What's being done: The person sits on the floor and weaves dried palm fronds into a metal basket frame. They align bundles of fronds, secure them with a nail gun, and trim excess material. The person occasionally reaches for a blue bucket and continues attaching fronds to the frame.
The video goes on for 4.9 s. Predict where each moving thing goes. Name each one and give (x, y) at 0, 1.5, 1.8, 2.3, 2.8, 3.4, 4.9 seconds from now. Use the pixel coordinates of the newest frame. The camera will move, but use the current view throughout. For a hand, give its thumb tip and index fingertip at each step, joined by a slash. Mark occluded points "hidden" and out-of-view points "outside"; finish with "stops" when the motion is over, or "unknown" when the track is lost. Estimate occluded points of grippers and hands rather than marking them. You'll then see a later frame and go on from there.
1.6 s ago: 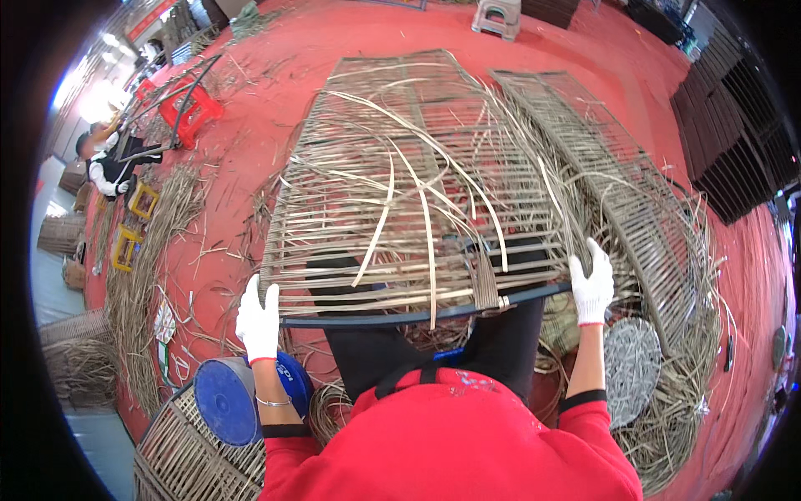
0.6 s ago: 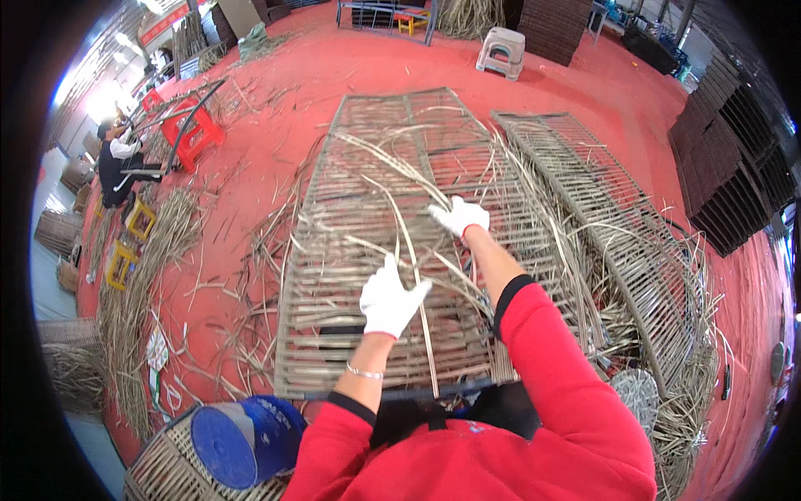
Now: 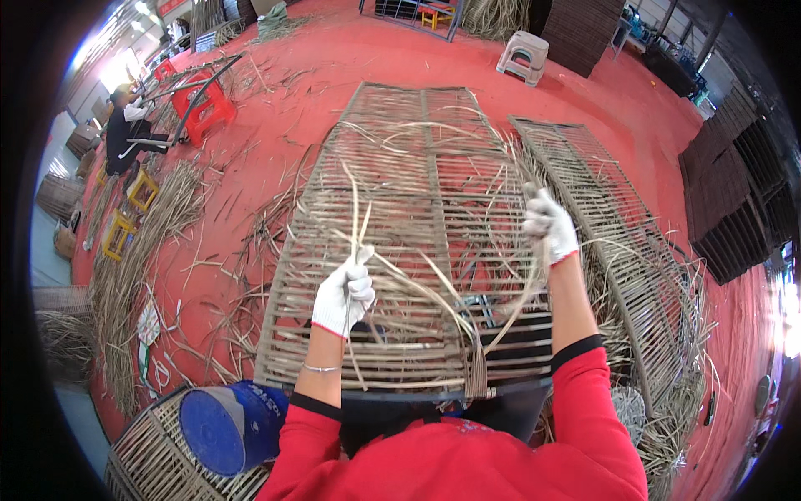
metal frame woven with fronds: (423, 238) (430, 267) (400, 264) (430, 260) stops
bundle of tan frond strips: (355, 244) (400, 307) (439, 321) (465, 326) (450, 342) (468, 349) (456, 357)
left hand: (356, 257)/(374, 248) (407, 302)/(424, 294) (458, 343)/(459, 340) (482, 338)/(483, 335) (451, 339)/(458, 337) (484, 382)/(482, 381) (473, 366)/(471, 348)
right hand: (540, 191)/(526, 189) (581, 329)/(577, 315) (543, 347)/(539, 332) (561, 378)/(563, 365) (524, 424)/(507, 431) (522, 423)/(499, 422) (508, 409)/(507, 403)

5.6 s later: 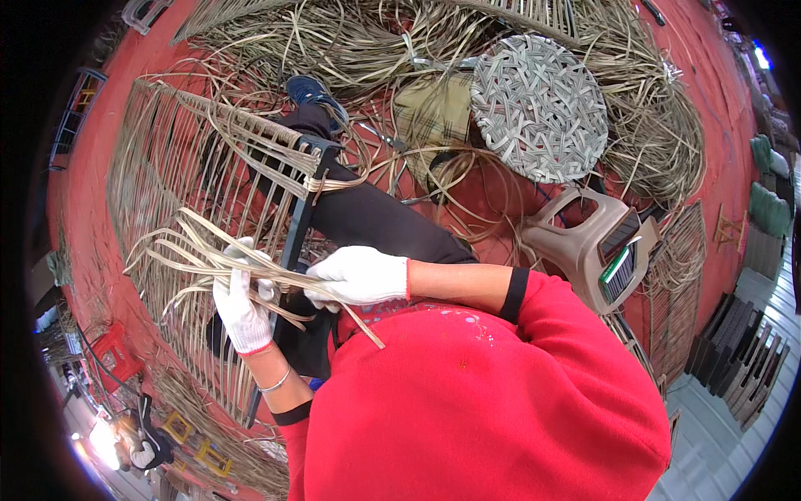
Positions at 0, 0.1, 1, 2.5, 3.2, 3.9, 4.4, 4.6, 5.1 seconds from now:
bundle of tan frond strips: (244, 266) (238, 269) (231, 225) (219, 272) (175, 229) (184, 267) (183, 262) (182, 263) (182, 242)
left hand: (237, 259)/(240, 242) (236, 260)/(241, 245) (251, 222)/(261, 206) (213, 269)/(222, 247) (161, 246)/(181, 215) (252, 299)/(255, 282) (206, 261)/(216, 258) (204, 269)/(216, 265) (203, 253)/(211, 247)
right hand: (310, 291)/(319, 300) (312, 297)/(321, 306) (322, 249)/(323, 267) (304, 284)/(312, 286) (204, 235)/(224, 254) (271, 282)/(300, 291) (397, 120)/(397, 121) (424, 155)/(428, 153) (467, 191)/(469, 185)

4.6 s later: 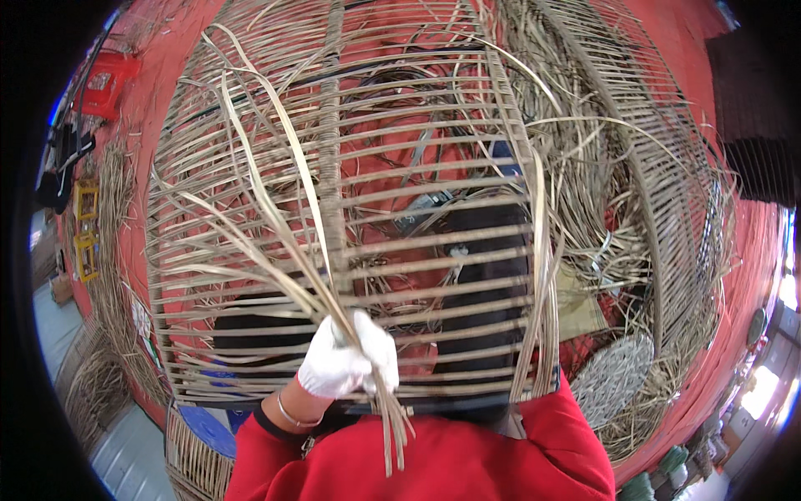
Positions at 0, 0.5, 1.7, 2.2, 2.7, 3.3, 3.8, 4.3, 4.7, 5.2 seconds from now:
metal frame woven with fronds: (335, 194) (335, 194) (335, 194) (335, 194) (335, 194) (335, 194) (343, 189) (290, 184) (249, 74) (308, 52)
bundle of tan frond strips: (307, 276) (334, 252) (351, 273) (330, 284) (294, 316) (277, 363) (288, 331) (157, 400) hidden (173, 112)
black nail gun: (423, 210) (423, 210) (653, 481) (594, 411) (582, 411) (588, 400) hidden hidden hidden (480, 343)
left hand: (366, 370)/(371, 357) (386, 358)/(393, 346) (397, 320)/(399, 312) (370, 331)/(374, 322) (333, 355)/(338, 343) (313, 384)/(320, 369) (342, 403)/(331, 396) (204, 452)/(195, 431) unknown
right hand: (520, 321)/(521, 317) (503, 353)/(506, 348) (620, 466)/(627, 463) (563, 419)/(577, 410) (555, 416)/(562, 411) (559, 400)/(563, 396) (519, 320)/(526, 313) (529, 309)/(535, 301) (645, 281)/(681, 243) (438, 195)/(450, 169)

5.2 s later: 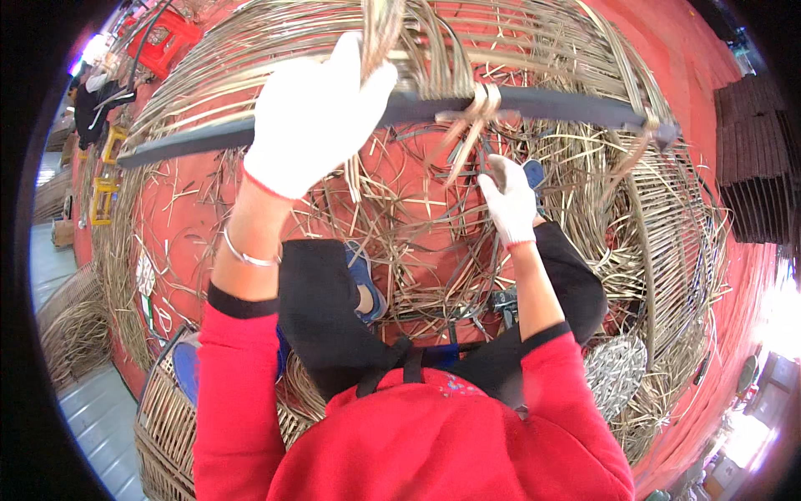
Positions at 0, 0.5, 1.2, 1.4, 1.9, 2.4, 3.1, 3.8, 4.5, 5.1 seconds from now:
metal frame woven with fronds: (394, 56) (403, 84) (405, 93) (405, 94) (407, 89) (416, 86) (415, 88) (415, 94) (411, 105) (416, 137)
bundle of tan frond strips: (378, 44) (394, 121) (295, 95) (296, 92) (298, 87) (305, 86) (302, 99) (293, 98) (303, 118) (364, 126)
bunch of dark strips: (482, 175) (462, 130) (448, 100) (436, 97) (434, 108) (451, 86) (442, 128) (413, 151) (476, 130) hidden
left hand: (368, 77)/(354, 54) (395, 189)/(393, 167) (390, 205)/(376, 191) (391, 204)/(374, 192) (393, 202)/(370, 195) (397, 201)/(367, 202) (393, 205)/(359, 210) (384, 210)/(359, 211) (353, 190)/(339, 186) (370, 142)/(368, 132)
right hand: (484, 178)/(494, 161) (499, 139)/(503, 131) (469, 119)/(475, 117) (452, 107)/(453, 103) (436, 124)/(440, 115) (451, 103)/(450, 101) (452, 145)/(460, 138) (421, 171)/(427, 170) (487, 149)/(493, 143) (496, 199)/(493, 204)

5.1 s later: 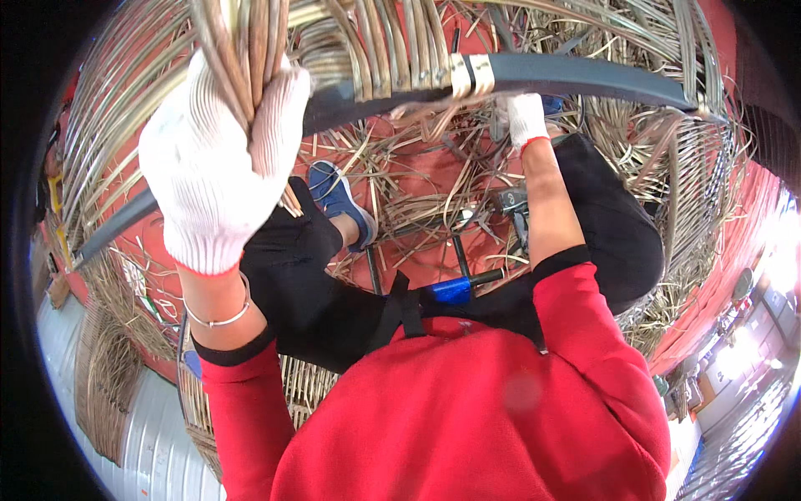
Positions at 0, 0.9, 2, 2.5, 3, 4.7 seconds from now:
metal frame woven with fronds: (350, 44) (355, 69) outside outside (318, 11) (318, 11)
bundle of tan frond strips: (244, 56) (198, 96) hidden (300, 139) (198, 366) (213, 394)
bunch of dark strips: hidden hidden (669, 402) (742, 391) hidden (720, 473)
left hand: (264, 79)/(258, 62) (208, 115)/(198, 91) (235, 8)/(172, 5) (339, 217)/(297, 204) (207, 362)/(216, 344) (291, 402)/(288, 386)
right hand: (496, 86)/(491, 92) (418, 154)/(423, 156) (700, 407)/(697, 401) unknown

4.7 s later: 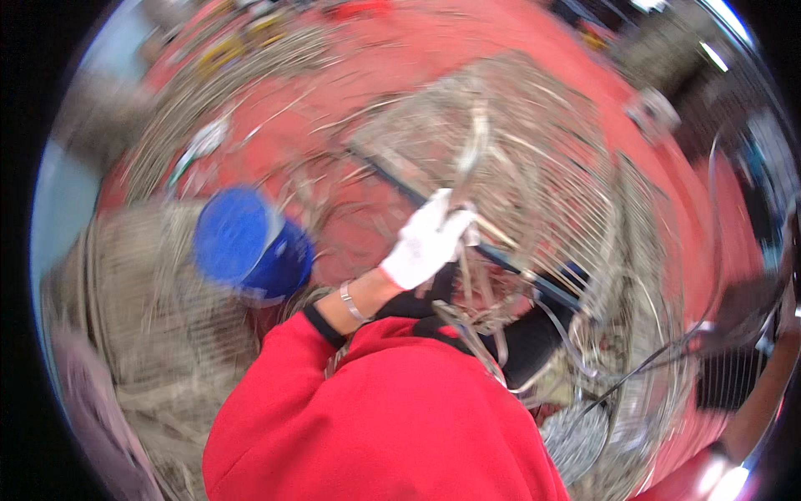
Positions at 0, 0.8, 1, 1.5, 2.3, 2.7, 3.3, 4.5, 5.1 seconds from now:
bundle of tan frond strips: (473, 163) (188, 242) (234, 154) (293, 171) (270, 102) (297, 151) hidden (135, 252) (155, 279)
bunch of dark strips: (713, 332) (645, 247) (646, 246) (641, 233) (679, 136) (649, 14) hidden (363, 2) (447, 40)
blue plastic bucket: (253, 244) (247, 235) (277, 195) (337, 136) (255, 152) (242, 170) (313, 174) (304, 186) (304, 186)
left hand: (461, 217)/(464, 214) (201, 261)/(195, 260) (251, 170)/(246, 174) (306, 167)/(309, 171) (269, 114)/(265, 119) (288, 167)/(288, 170) (352, 229)/(351, 230) (63, 345)/(72, 320) (83, 283)/(92, 276)

